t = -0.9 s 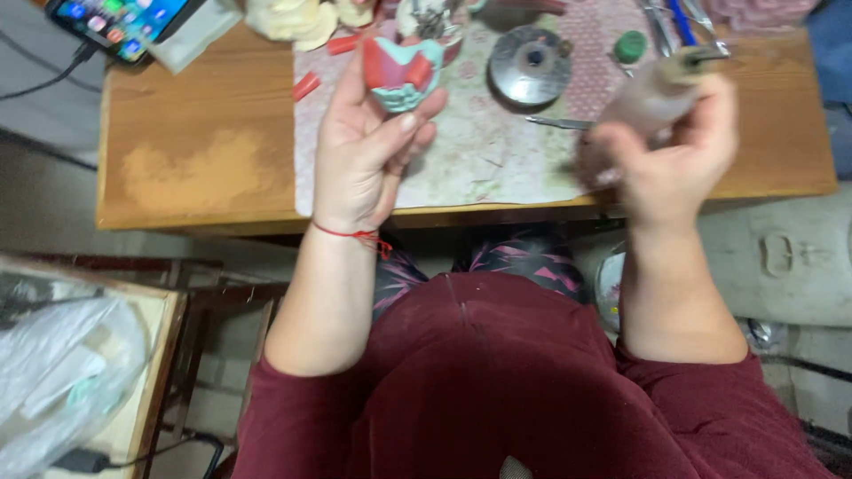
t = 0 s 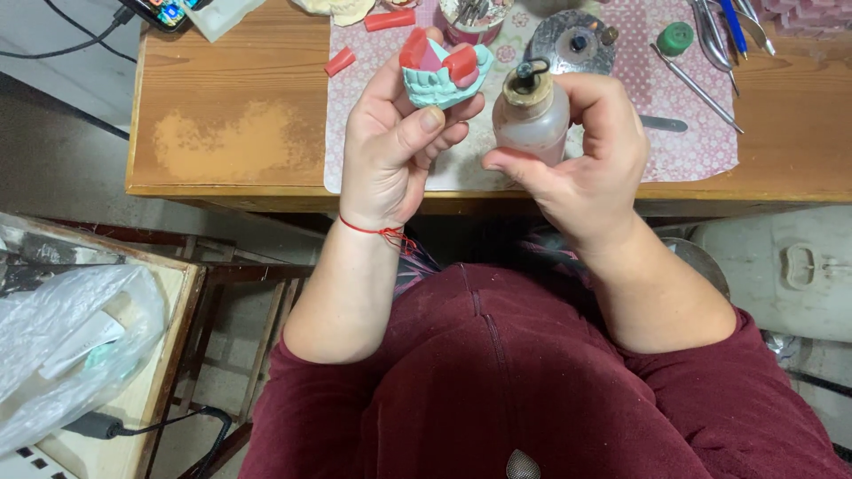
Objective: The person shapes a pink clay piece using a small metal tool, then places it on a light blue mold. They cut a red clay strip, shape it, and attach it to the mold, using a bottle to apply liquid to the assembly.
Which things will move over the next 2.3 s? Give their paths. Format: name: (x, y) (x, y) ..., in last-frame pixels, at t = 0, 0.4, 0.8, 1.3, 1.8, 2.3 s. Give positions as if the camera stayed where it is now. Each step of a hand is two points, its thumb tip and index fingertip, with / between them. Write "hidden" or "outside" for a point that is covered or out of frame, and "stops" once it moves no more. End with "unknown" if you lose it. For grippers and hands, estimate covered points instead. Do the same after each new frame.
light blue dental mold with red and pink clay: (443, 71) (443, 70) (405, 58) (408, 60) (413, 57) (414, 57)
translucent plastic bottle with nozzle: (531, 120) (531, 116) (528, 115) (489, 114) (489, 120) (477, 119)
left hand: (442, 117)/(428, 39) (440, 115)/(430, 40) (445, 101)/(350, 30) (435, 86)/(359, 56) (442, 88)/(368, 64) (448, 93)/(368, 55)
right hand: (488, 159)/(548, 91) (485, 157)/(549, 89) (482, 161)/(550, 77) (447, 151)/(505, 83) (446, 149)/(505, 94) (432, 153)/(490, 89)

